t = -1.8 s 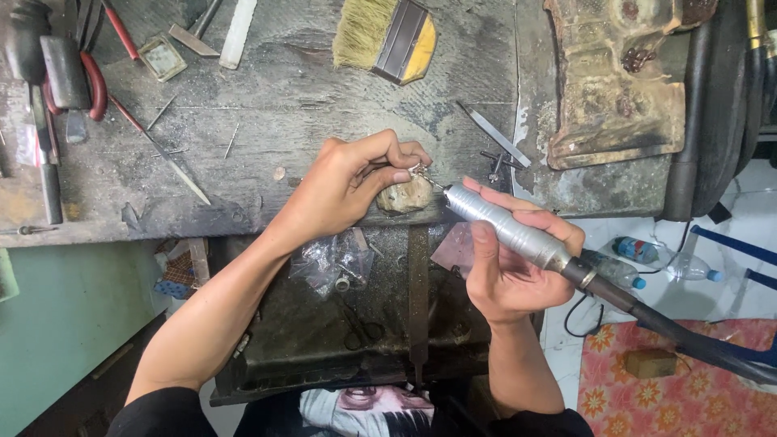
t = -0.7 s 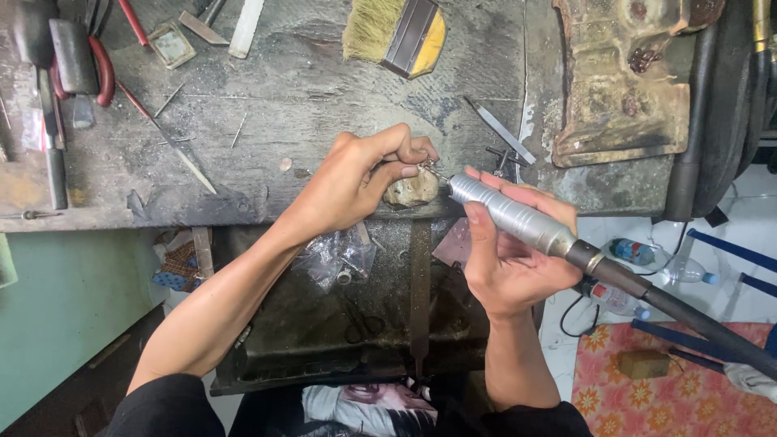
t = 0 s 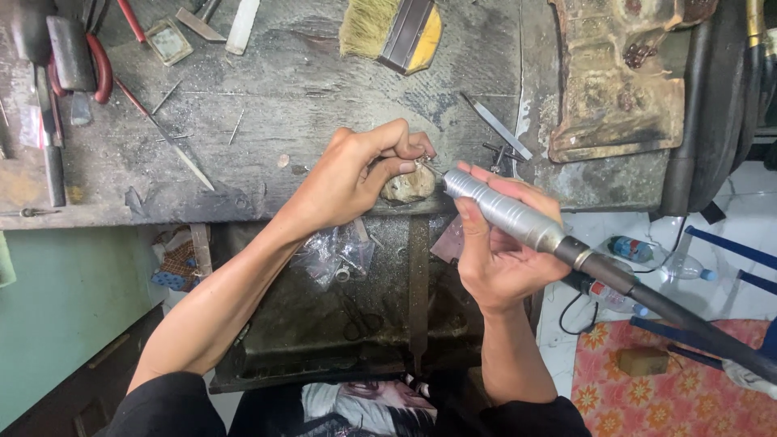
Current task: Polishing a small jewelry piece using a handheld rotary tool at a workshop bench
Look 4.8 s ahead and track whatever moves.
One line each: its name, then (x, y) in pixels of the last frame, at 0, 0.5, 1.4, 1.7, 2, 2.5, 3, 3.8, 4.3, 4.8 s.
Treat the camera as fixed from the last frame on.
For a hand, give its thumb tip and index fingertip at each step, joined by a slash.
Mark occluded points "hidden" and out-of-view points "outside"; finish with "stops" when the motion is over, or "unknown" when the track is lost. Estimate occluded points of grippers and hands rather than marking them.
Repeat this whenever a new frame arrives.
silver rotary tool handpiece: (505, 212) (529, 223) (503, 219) (503, 218) (508, 211) (515, 206) (552, 224) (545, 220) stops
small silver ring: (422, 160) (420, 158) (425, 161) (423, 160) (424, 160) (423, 161) (409, 146) stops
left hand: (415, 161)/(412, 170) (414, 162)/(409, 166) (417, 163)/(412, 170) (413, 164)/(409, 168) (412, 163)/(410, 169) (415, 164)/(411, 168) (412, 161)/(408, 131) stops
right hand: (459, 194)/(494, 183) (487, 205)/(521, 196) (459, 198)/(493, 192) (457, 196)/(493, 191) (459, 193)/(491, 184) (466, 188)/(497, 177) (520, 214)/(547, 204) (516, 211)/(550, 208) stops

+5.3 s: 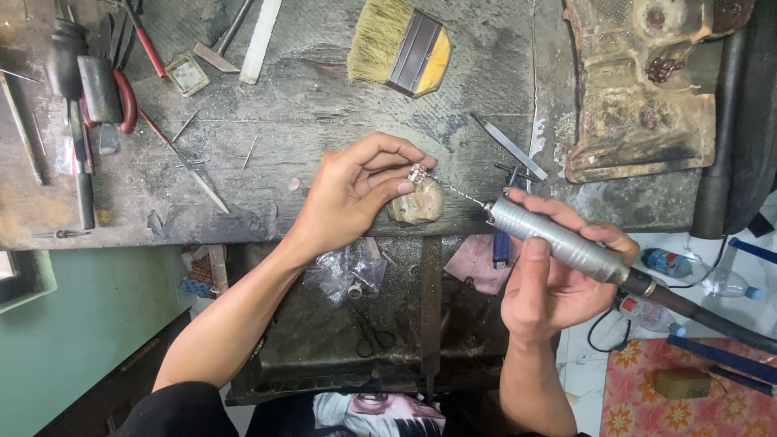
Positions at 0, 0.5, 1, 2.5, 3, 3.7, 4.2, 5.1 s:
silver rotary tool handpiece: (560, 243) (536, 236) (522, 228) (553, 250) (562, 266) (550, 253) (552, 249) (537, 235)
left hand: (414, 186)/(416, 161) (420, 182)/(410, 190) (417, 185)/(406, 188) (418, 185)/(406, 189) (414, 186)/(410, 166) (412, 186)/(405, 168) (412, 185)/(405, 169) (419, 188)/(407, 190)
right hand: (538, 241)/(587, 236) (511, 231)/(554, 228) (493, 219)/(538, 216) (512, 234)/(551, 223) (533, 259)/(567, 251) (529, 250)/(565, 245) (530, 247)/(568, 239) (513, 229)/(556, 227)

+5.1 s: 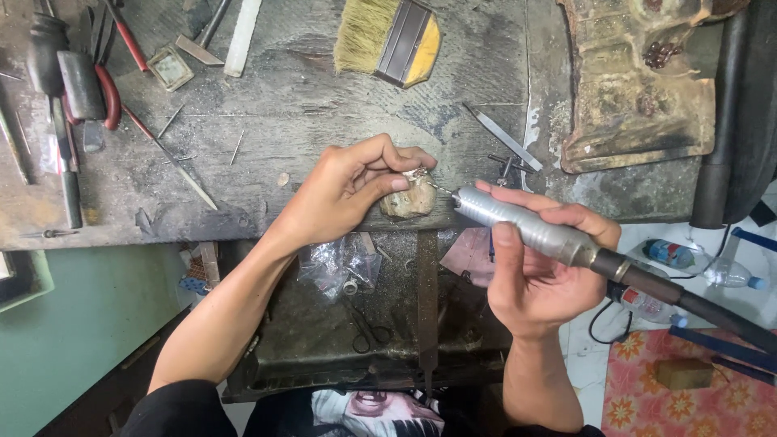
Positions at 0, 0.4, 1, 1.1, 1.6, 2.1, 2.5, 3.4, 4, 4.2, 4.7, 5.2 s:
silver rotary tool handpiece: (527, 227) (515, 217) (505, 219) (506, 218) (508, 217) (506, 218) (505, 217) (562, 244) (580, 209) (569, 197) (575, 210) (533, 218)
small silver ring: (415, 176) (417, 176) (418, 175) (418, 175) (417, 176) (417, 176) (417, 178) (416, 176) (405, 170) (396, 165) (365, 156) (383, 161)
white wax candle stick: (245, 29) (245, 29) (245, 29) (245, 29) (245, 29) (245, 29) (245, 29) (245, 29) (245, 29) (245, 29) (245, 29) (384, 124)
left hand: (407, 181)/(395, 182) (406, 179)/(391, 181) (404, 181)/(395, 181) (407, 182)/(395, 181) (407, 182)/(396, 181) (407, 179)/(392, 183) (407, 181)/(393, 185) (407, 179)/(396, 183) (399, 182)/(390, 175) (392, 181)/(392, 165) (285, 88)/(244, 63) (363, 180)/(369, 167)
right hand: (502, 221)/(546, 218) (491, 212)/(534, 208) (467, 209)/(502, 196) (468, 205)/(499, 195) (467, 206)/(499, 190) (460, 205)/(490, 192) (457, 202)/(486, 191) (524, 235)/(555, 226) (553, 203)/(601, 189) (545, 192)/(591, 177) (551, 201)/(596, 193) (509, 219)/(550, 202)

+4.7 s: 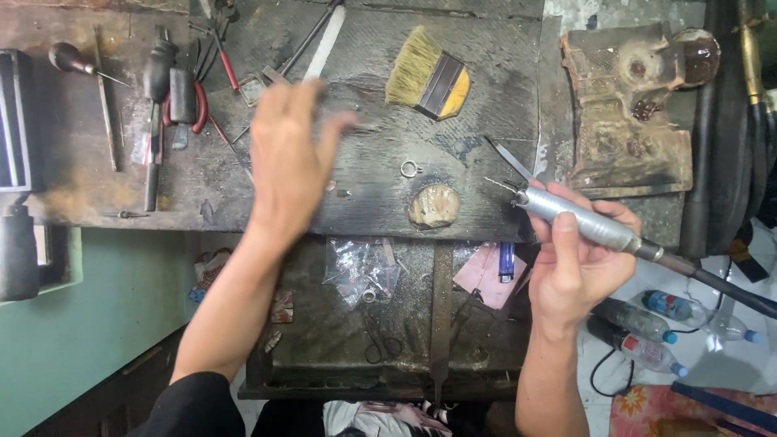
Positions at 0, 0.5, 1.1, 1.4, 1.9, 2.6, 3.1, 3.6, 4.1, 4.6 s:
silver rotary tool handpiece: (582, 221) (547, 223) (568, 227) (573, 228) (555, 230) (542, 231) (536, 230) (529, 232) (540, 230) (567, 245)
small silver ring: (409, 169) (424, 174) (442, 180) (450, 183) (452, 185) (457, 190) (457, 188) stops
white wax candle stick: (323, 51) (435, 139) (363, 96) stops
left hand: (355, 110)/(326, 89) (407, 187)/(412, 178) (415, 182)/(426, 159) (450, 187)/(463, 162) (448, 184)/(459, 176) (451, 189)/(446, 191) (451, 188)/(441, 189) (450, 189)/(441, 188) (449, 188)/(444, 191) (454, 188)/(468, 172)
right hand: (562, 212)/(598, 208) (528, 223)/(562, 211) (551, 224)/(588, 212) (559, 225)/(600, 211) (531, 225)/(571, 224) (514, 222)/(554, 224) (501, 214)/(539, 216) (493, 216)/(521, 210) (501, 218)/(535, 206) (537, 233)/(570, 232)

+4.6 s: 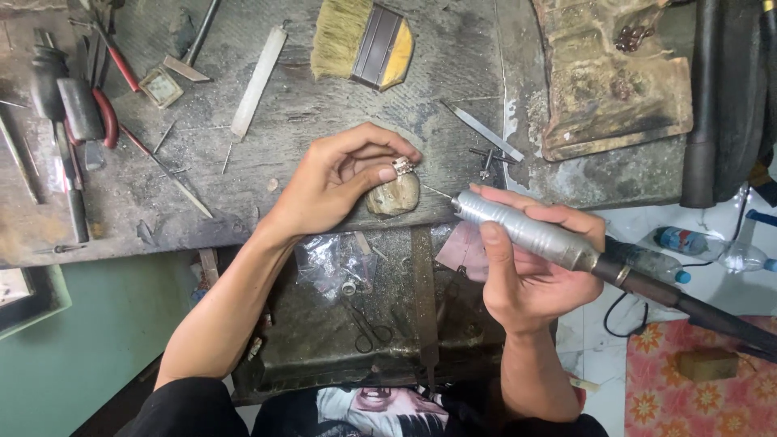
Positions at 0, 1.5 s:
silver rotary tool handpiece: (527, 232) (514, 217)

